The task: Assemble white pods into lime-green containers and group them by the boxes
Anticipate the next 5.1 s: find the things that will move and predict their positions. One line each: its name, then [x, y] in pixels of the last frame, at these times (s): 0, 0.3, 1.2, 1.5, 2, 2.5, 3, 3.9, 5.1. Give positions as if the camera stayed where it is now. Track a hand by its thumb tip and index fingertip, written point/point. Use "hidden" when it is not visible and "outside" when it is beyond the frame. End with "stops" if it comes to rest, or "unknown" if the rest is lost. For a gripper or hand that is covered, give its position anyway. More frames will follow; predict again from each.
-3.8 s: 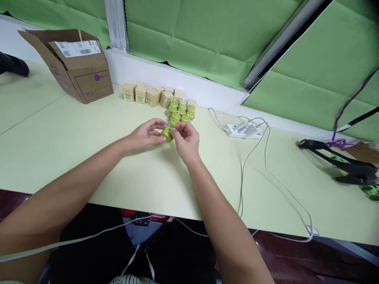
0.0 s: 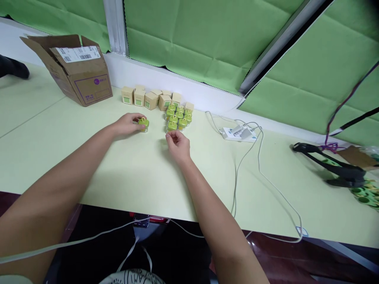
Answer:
lime-green lid with ring top: [144, 122] [133, 112] [135, 107] [134, 103] stops
clear container base: [144, 128] [134, 117] [136, 113] [135, 108] stops
lime-green lid: [172, 125] [172, 125] [172, 125] [172, 125] [172, 125] [170, 133] [168, 134] hidden hidden
clear container base with white pod: [172, 130] [172, 130] [172, 130] [172, 130] [172, 130] [168, 137] [162, 137] [166, 134] [168, 135]
left hand: [148, 128]/[146, 121] [135, 115]/[133, 107] [139, 115]/[139, 108] [141, 110]/[139, 103] [162, 128]/[166, 118] [170, 140]/[172, 131] [169, 144]/[169, 135] [168, 137]/[175, 128] [170, 136]/[174, 132]
right hand: [166, 135]/[166, 138] [167, 135]/[166, 137] [165, 136]/[165, 139] [167, 136]/[167, 138] [176, 133]/[177, 124] [170, 132]/[171, 128] [173, 129]/[171, 132] [169, 128]/[170, 126] [169, 129]/[168, 129]

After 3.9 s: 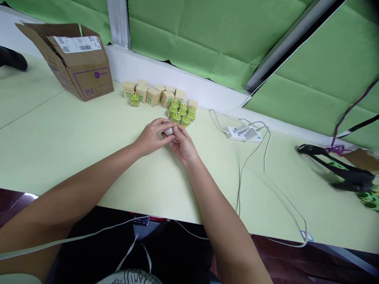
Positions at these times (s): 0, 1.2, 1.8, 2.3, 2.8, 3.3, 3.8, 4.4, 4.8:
clear container base with white pod: [169, 132] [170, 132] [170, 130] [168, 129] [165, 128] [169, 134] [162, 137] [160, 135] hidden
left hand: [171, 135]/[178, 126] [172, 134]/[178, 129] [171, 135]/[172, 127] [169, 134]/[170, 127] [167, 134]/[169, 127] [171, 137]/[174, 132] [164, 140]/[165, 138] [160, 137]/[164, 133] [170, 139]/[175, 134]
right hand: [172, 125]/[173, 124] [172, 126]/[170, 126] [176, 124]/[179, 127] [175, 134]/[182, 130] [176, 134]/[178, 128] [175, 129]/[175, 126] [176, 137]/[180, 130] [177, 129]/[178, 128] [179, 124]/[173, 127]

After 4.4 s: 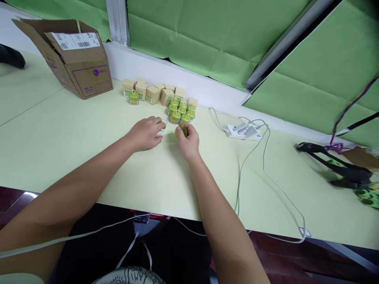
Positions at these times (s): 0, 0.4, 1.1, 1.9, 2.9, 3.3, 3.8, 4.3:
lime-green lid: [183, 131] [177, 134] [177, 130] [176, 130] [173, 130] [174, 128] [170, 139] [168, 141]
small yellow ring pin: hidden [170, 133] [173, 131] [171, 130] [168, 126] [178, 126] [189, 126] [180, 126]
left hand: [160, 135]/[164, 131] [170, 137]/[175, 132] [175, 134]/[173, 133] [178, 133]/[173, 130] [176, 125]/[168, 124] [180, 129]/[176, 124] [171, 144]/[174, 139] [167, 128]/[171, 124]
right hand: [177, 127]/[178, 126] [179, 122]/[173, 125] [179, 119]/[176, 124] [177, 120]/[173, 121] [170, 129]/[174, 124] [171, 129]/[175, 126] [189, 128]/[191, 124] [181, 126]/[183, 125]

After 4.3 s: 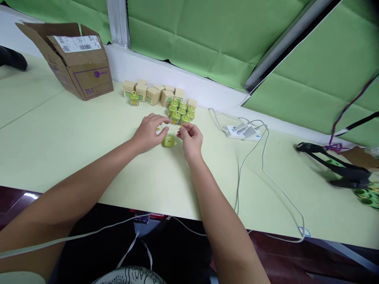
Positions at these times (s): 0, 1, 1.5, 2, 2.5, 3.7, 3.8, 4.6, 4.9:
lime-green lid: [169, 142] [169, 142] [169, 142] [169, 142] [169, 140] [172, 143] [173, 142] [163, 125] [161, 124]
small yellow ring pin: [180, 127] [171, 128] [172, 129] [172, 129] [186, 125] hidden hidden [177, 125] [172, 125]
left hand: [168, 129]/[171, 125] [169, 130]/[173, 128] [169, 130]/[174, 131] [169, 130]/[172, 131] [176, 144]/[177, 136] [170, 144]/[172, 145] [170, 144]/[172, 145] [164, 132]/[165, 121] [164, 129]/[165, 121]
right hand: [181, 127]/[182, 125] [171, 131]/[171, 131] [171, 132]/[169, 133] [170, 132]/[169, 132] [185, 124]/[186, 124] [185, 124]/[183, 127] [185, 124]/[183, 127] [177, 122]/[173, 125] [172, 126]/[170, 126]

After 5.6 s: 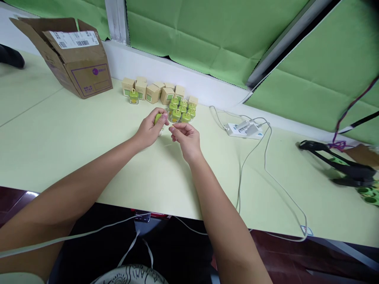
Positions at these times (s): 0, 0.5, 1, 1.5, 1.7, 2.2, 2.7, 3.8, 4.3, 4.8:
lime-green lid: [159, 119] [160, 119] [168, 129] [174, 127] hidden hidden hidden [170, 131] stops
small yellow ring pin: [169, 128] [174, 122] hidden hidden hidden hidden hidden hidden hidden hidden
left hand: [169, 113]/[167, 118] [157, 95]/[168, 116] [173, 112]/[175, 126] [176, 120]/[177, 129] [175, 120]/[178, 127] [175, 119]/[176, 127] [175, 117]/[176, 127] [177, 114]/[182, 126] [177, 113]/[184, 125] [175, 115]/[176, 125]
right hand: [169, 127]/[173, 127] [175, 122]/[174, 121] [167, 128]/[167, 129] [167, 128]/[166, 133] [167, 127]/[165, 132] [166, 128]/[161, 129] [165, 128]/[163, 127] [165, 126]/[167, 126] [165, 128]/[167, 129] [166, 130]/[168, 132]

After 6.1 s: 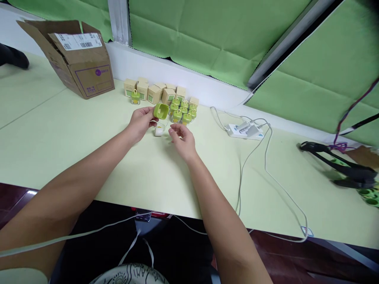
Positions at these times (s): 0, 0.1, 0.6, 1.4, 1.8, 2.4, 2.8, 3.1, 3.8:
lime-green lid: [161, 111] [157, 109] [156, 112] [165, 123] [166, 123] stops
clear container base with white pod: [159, 130] [159, 130] [159, 134] [172, 127] stops
left hand: [163, 110]/[159, 114] [157, 107]/[154, 111] [155, 111]/[154, 114] [164, 117]/[162, 121] [167, 118]/[166, 118] [173, 123]/[171, 117] stops
right hand: [168, 129]/[169, 127] [165, 134]/[165, 127] [158, 141]/[158, 134] [171, 125]/[171, 124] [171, 124]/[173, 124] [173, 124]/[174, 123] [172, 125]/[177, 123] [170, 126]/[175, 124] [169, 126]/[172, 122]

